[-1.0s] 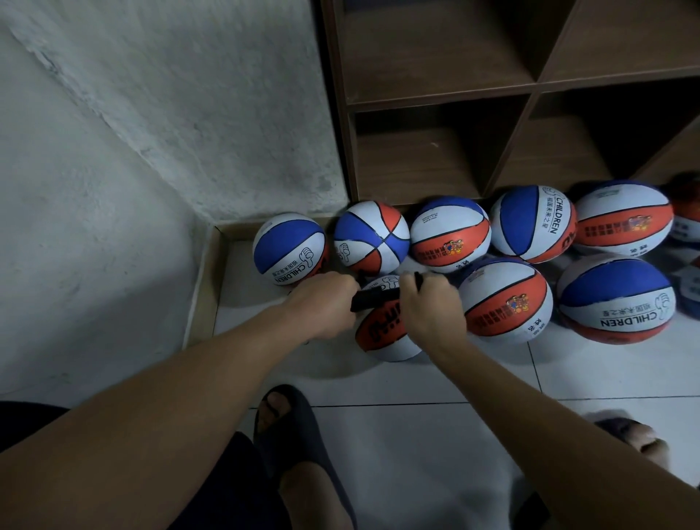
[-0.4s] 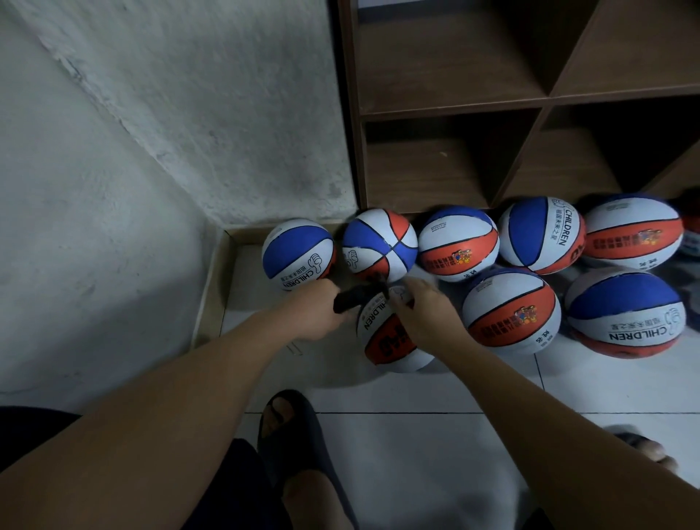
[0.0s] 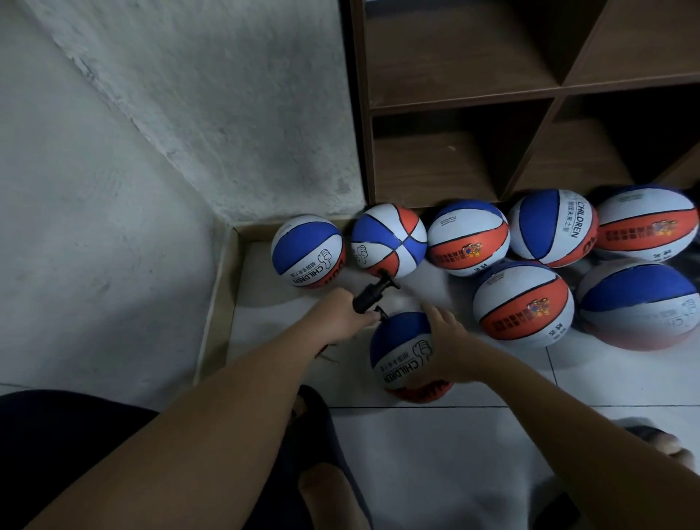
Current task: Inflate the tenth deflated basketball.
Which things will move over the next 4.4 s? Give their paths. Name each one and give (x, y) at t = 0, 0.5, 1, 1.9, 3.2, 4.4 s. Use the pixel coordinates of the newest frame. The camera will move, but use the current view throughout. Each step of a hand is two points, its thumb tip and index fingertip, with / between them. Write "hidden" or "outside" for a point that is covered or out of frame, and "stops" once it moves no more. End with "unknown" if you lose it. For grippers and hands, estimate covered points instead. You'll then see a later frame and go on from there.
black hand air pump: (364, 301) (375, 292) (361, 254) (395, 218) (410, 140) (439, 27)
red, white and blue basketball: (413, 356) (412, 359) (413, 352) (424, 311) stops
left hand: (376, 314)/(358, 325) (389, 316)/(375, 320) (368, 276)/(353, 280) (412, 261)/(378, 251) (403, 125)/(405, 130) (413, 94)/(419, 95)
right hand: (405, 386)/(423, 302) (397, 389)/(417, 303) (402, 382)/(418, 299) (429, 233)/(420, 165) (452, 176)/(407, 215) (428, 42)/(447, 44)

